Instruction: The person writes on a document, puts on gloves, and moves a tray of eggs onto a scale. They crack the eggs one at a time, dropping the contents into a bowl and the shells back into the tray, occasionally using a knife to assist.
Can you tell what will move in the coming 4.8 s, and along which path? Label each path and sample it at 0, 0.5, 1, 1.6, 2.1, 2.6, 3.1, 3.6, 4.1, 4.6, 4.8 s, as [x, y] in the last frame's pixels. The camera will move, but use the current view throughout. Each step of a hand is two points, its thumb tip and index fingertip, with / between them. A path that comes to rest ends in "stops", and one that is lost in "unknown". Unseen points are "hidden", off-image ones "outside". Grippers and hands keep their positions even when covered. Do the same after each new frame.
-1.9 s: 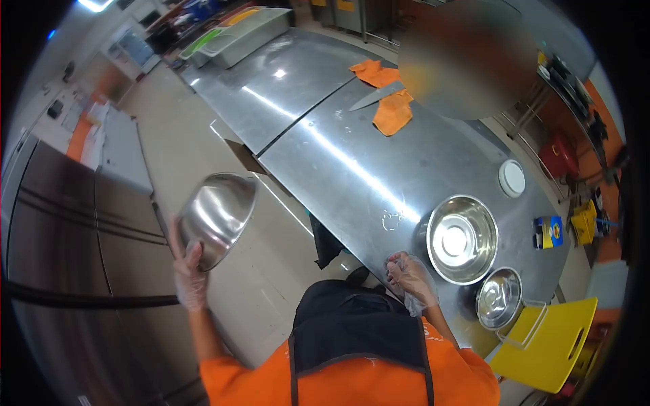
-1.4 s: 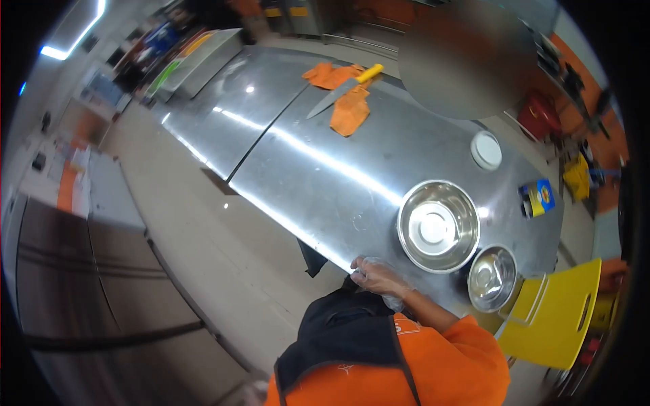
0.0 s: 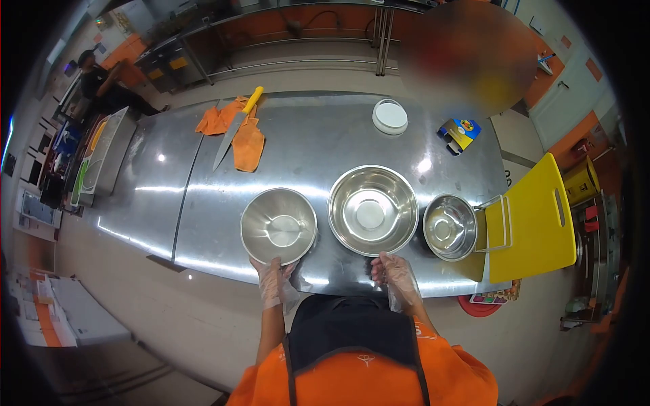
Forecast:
deep steel bowl: [278, 226] [274, 226] [396, 178] stops
cardboard egg tray: hidden hidden [528, 279] [513, 268] [512, 267] [507, 271] [511, 272] [502, 232] [490, 126] [473, 136] [470, 136]
left hand: [279, 258]/[254, 250] [275, 255]/[272, 251] [394, 292]/[394, 293] [490, 276]/[479, 275] [486, 268]/[477, 263] [491, 268]/[481, 264] [493, 278]/[483, 271] [490, 243]/[474, 237] [478, 119]/[462, 113] [454, 127]/[447, 124] [454, 127]/[446, 124]
right hand: [384, 252]/[376, 264] [360, 269]/[355, 273] [486, 322]/[480, 322] [523, 279]/[520, 280] [523, 276]/[521, 276] [519, 283]/[518, 282] [526, 269]/[523, 266] [514, 214]/[509, 213] [514, 131]/[513, 131] [496, 140]/[497, 143] [493, 141]/[492, 144]

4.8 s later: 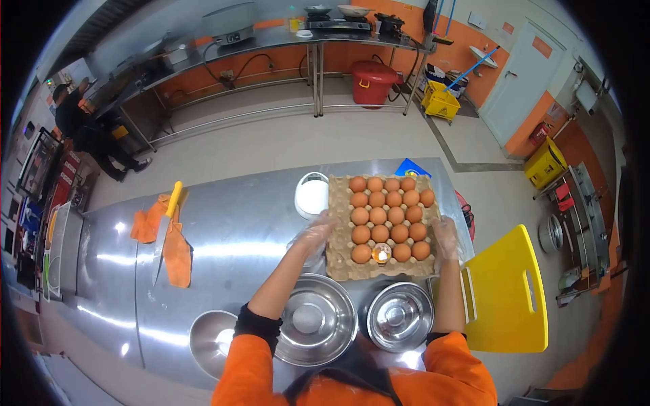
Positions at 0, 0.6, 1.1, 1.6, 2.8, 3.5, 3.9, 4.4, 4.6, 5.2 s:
brown egg: [361, 254] [361, 254] [361, 254] [361, 254] [363, 265] [347, 271] stops
brown egg: [361, 234] [361, 234] [361, 234] [361, 234] [361, 234] [361, 245] [361, 244] [361, 246] [360, 248] [342, 251]
left hand: [339, 222]/[333, 212] [335, 231]/[329, 219] [338, 238]/[331, 229] [336, 240]/[317, 231] [307, 297]/[285, 282] [287, 308]/[262, 294] [278, 309]/[253, 294] [283, 304]/[258, 289] [279, 307]/[253, 291] [271, 309]/[245, 294]
right hand: [434, 219]/[433, 222] [428, 214]/[430, 217] [428, 214]/[428, 213] [431, 240]/[437, 234] [375, 268]/[373, 266] [360, 244]/[365, 238] [357, 245]/[357, 243] [364, 249]/[366, 244] [366, 249]/[365, 242] [353, 226]/[359, 222]

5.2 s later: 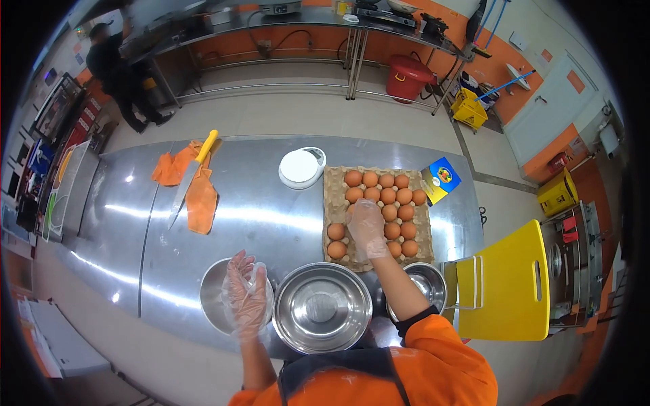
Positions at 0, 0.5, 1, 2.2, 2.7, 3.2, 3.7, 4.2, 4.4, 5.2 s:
brown egg: [352, 212] [335, 211] stops
brown egg: [353, 195] [353, 195] [352, 194] [335, 194] stops
brown egg: [352, 179] [352, 179] [352, 179] [354, 175] [336, 176] stops
brown egg: [370, 179] [370, 179] [370, 179] [370, 179] [370, 179] [369, 177] [352, 179] stops
brown egg: [372, 194] [372, 194] [372, 194] [372, 194] [372, 194] [371, 194] [370, 195] [372, 195] [353, 195] [354, 196]
brown egg: [373, 212] [373, 212] [373, 212] [373, 212] [373, 212] [373, 212] hidden hidden hidden [354, 212]
right hand: [350, 211]/[356, 209] [335, 213]/[343, 214] [350, 189]/[353, 191] [350, 173]/[353, 173] [334, 168]/[339, 168] [368, 172]/[370, 174] [364, 189]/[367, 189] [371, 189]/[373, 190] [354, 189]/[354, 189] [353, 216]/[358, 212]

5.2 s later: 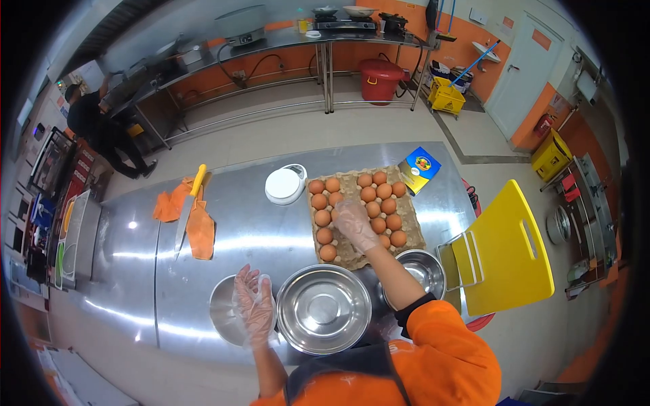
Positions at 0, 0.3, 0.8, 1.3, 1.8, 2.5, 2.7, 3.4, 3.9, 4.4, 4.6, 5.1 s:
brown egg: [360, 228] [360, 228] [346, 231] stops
brown egg: [378, 225] [378, 225] [378, 226] [377, 226] [356, 243] [346, 249] stops
brown egg: [399, 189] [399, 189] [399, 189] [399, 189] [399, 189] [399, 189] [399, 189] [413, 255] [405, 294] [398, 305] [391, 303] [390, 303]
left hand: [267, 279]/[248, 267] [267, 278]/[247, 266] [264, 282]/[246, 270] [263, 281]/[244, 269] [264, 286]/[245, 273] [276, 286]/[257, 272] [274, 291]/[254, 277] [335, 311]/[328, 297] [403, 318]/[395, 315] [390, 322]/[384, 323] [389, 323]/[381, 321] [389, 324]/[369, 313]
right hand: [337, 217]/[341, 213] [356, 225]/[357, 223] [346, 223]/[349, 221] [375, 223]/[379, 223] [361, 230]/[365, 229] [402, 224]/[397, 211] [414, 188]/[411, 176] [409, 263]/[415, 242] [404, 301]/[408, 284] [397, 312]/[398, 295] [392, 312]/[392, 295] [393, 310]/[389, 295]

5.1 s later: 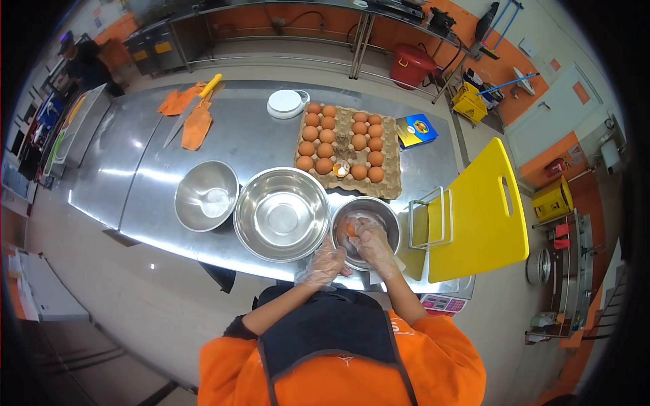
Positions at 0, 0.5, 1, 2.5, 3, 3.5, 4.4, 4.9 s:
brown egg: [351, 229] [351, 226] [351, 227] [351, 228] [364, 225] [375, 222] [373, 226] [377, 220]
left hand: [344, 250]/[328, 237] [344, 249]/[330, 234] [343, 249]/[329, 238] [347, 249]/[334, 239] [342, 245]/[332, 229] [372, 230]/[373, 212] [368, 234]/[374, 217] [369, 227]/[374, 214]
right hand: [352, 239]/[352, 222] [354, 235]/[354, 215] [354, 236]/[354, 216] [353, 239]/[353, 217] [362, 233]/[364, 217] [375, 229]/[377, 212] [373, 234]/[375, 214] [379, 235]/[382, 212]

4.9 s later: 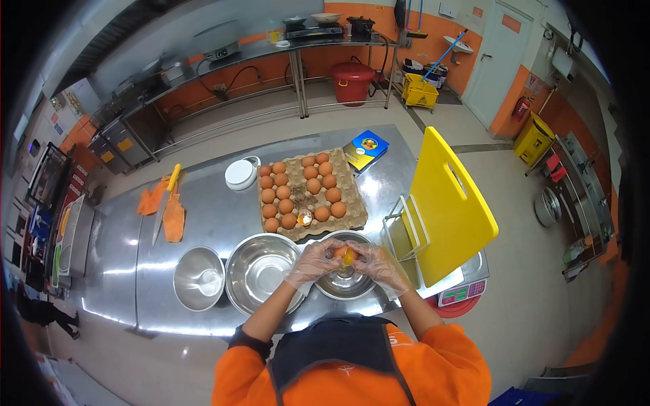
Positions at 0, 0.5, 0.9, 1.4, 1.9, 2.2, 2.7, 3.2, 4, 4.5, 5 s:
small shallow steel bowl: [345, 267] [345, 267] [345, 267] [345, 267] [345, 267] [345, 267] [345, 267] [345, 267] [345, 267] [346, 267] [333, 251]
brown egg: [346, 254] [341, 253] [342, 259] [343, 258] [340, 260] [342, 256] [339, 256] [333, 252] [288, 278] [241, 297] [211, 304]
left hand: [342, 262]/[343, 248] [335, 262]/[344, 246] [336, 268]/[343, 254] [343, 257]/[340, 254] [339, 259]/[336, 257] [340, 259]/[336, 257] [340, 258]/[336, 256] [331, 255]/[332, 247] [276, 287]/[289, 273] [230, 310]/[240, 293] [204, 316]/[208, 298]
right hand: [354, 266]/[349, 244] [360, 259]/[350, 246] [368, 264]/[356, 251] [358, 253]/[358, 252] [362, 259]/[365, 252] [359, 263]/[364, 257] [362, 256]/[364, 254] [364, 254]/[368, 236] [375, 247]/[377, 241] [373, 271]/[377, 280] [374, 257]/[382, 260]

